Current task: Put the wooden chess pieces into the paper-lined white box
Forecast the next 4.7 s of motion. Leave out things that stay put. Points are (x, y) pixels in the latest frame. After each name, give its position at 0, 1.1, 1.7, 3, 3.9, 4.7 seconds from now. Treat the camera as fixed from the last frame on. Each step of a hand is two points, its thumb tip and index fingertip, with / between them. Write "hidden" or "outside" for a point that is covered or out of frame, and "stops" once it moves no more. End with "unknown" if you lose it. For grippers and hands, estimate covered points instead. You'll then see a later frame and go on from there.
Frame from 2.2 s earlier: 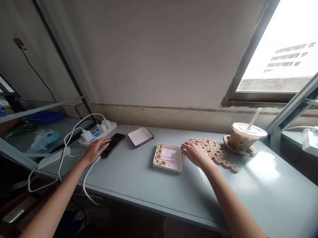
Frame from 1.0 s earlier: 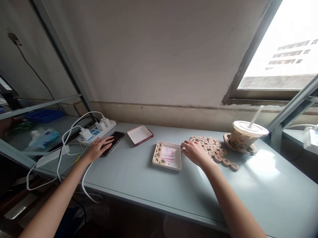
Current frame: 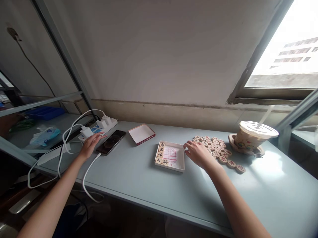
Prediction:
white cardboard box: (170, 157) (170, 157) (170, 157) (168, 157) (168, 170) (165, 164)
round wooden chess piece: (161, 149) (161, 149) (160, 149) (192, 150) hidden hidden
round wooden chess piece: (162, 145) (162, 145) (162, 145) (162, 145) (167, 151) (185, 147)
right hand: (187, 150)/(185, 149) (169, 157)/(164, 155) (170, 157)/(160, 150) (195, 153)/(191, 153) (167, 158)/(165, 161) (187, 150)/(183, 147)

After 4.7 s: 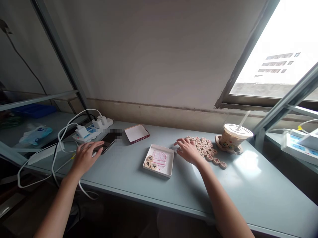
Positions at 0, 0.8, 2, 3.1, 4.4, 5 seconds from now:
black smartphone: (106, 142) (106, 142) (104, 161) stops
round wooden chess piece: (150, 158) (150, 158) (149, 154) (173, 143) (164, 137) (164, 137)
round wooden chess piece: (154, 166) (154, 166) (154, 166) (154, 166) (154, 157) (153, 156)
left hand: (102, 148)/(105, 143) (106, 151)/(95, 142) (101, 148)/(105, 142) (100, 149)/(107, 146) (93, 150)/(103, 148) (100, 150)/(109, 146)
right hand: (179, 149)/(175, 146) (175, 146)/(170, 145) (157, 165)/(153, 164) (174, 146)/(174, 145) (154, 161)/(153, 158) (155, 160)/(153, 158)

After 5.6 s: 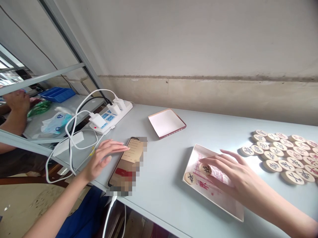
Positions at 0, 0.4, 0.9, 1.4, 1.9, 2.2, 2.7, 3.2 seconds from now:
round wooden chess piece: (206, 169) (215, 159) (244, 153) (251, 157) (251, 157) (251, 157) (251, 157) hidden
round wooden chess piece: (189, 178) (189, 178) (189, 178) (189, 178) (193, 181) (198, 183) (227, 150) (249, 153)
left hand: (112, 157)/(127, 149) (116, 151)/(129, 144) (118, 151)/(129, 143) (116, 154)/(128, 144) (113, 160)/(127, 149) (118, 155)/(130, 145) (114, 154)/(128, 145) (114, 158)/(127, 149)
right hand: (208, 175)/(201, 165) (218, 164)/(212, 155) (242, 155)/(236, 152) (207, 179)/(197, 167) (203, 185)/(190, 180) (203, 184)/(196, 183) (230, 157)/(222, 147) (243, 152)/(239, 150)

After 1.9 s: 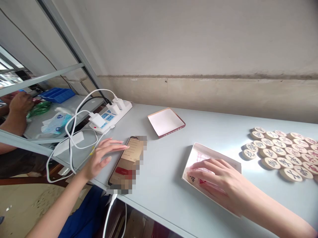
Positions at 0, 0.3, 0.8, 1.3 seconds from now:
round wooden chess piece: (192, 178) (197, 181) (225, 147) (247, 151)
left hand: (112, 159)/(126, 148) (118, 154)/(130, 145) (114, 153)/(128, 144) (113, 157)/(127, 148)
right hand: (202, 182)/(189, 178) (202, 182)/(195, 181) (228, 154)/(221, 146) (241, 150)/(238, 148)

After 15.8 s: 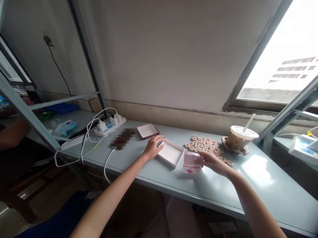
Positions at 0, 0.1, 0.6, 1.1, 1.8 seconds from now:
white cardboard box: (169, 153) (169, 153) (172, 155) (176, 155) (176, 155)
folded red-printed paper sheet: (192, 162) (189, 155) (174, 150) (176, 153) (175, 155)
left hand: (164, 144)/(167, 142) (167, 138)/(170, 137) (171, 140)/(172, 141) (173, 145)/(172, 145) (172, 149)/(173, 148)
right hand: (196, 158)/(196, 159) (192, 153)/(192, 155) (178, 147)/(177, 148) (179, 147)/(176, 148) (181, 151)/(176, 147)

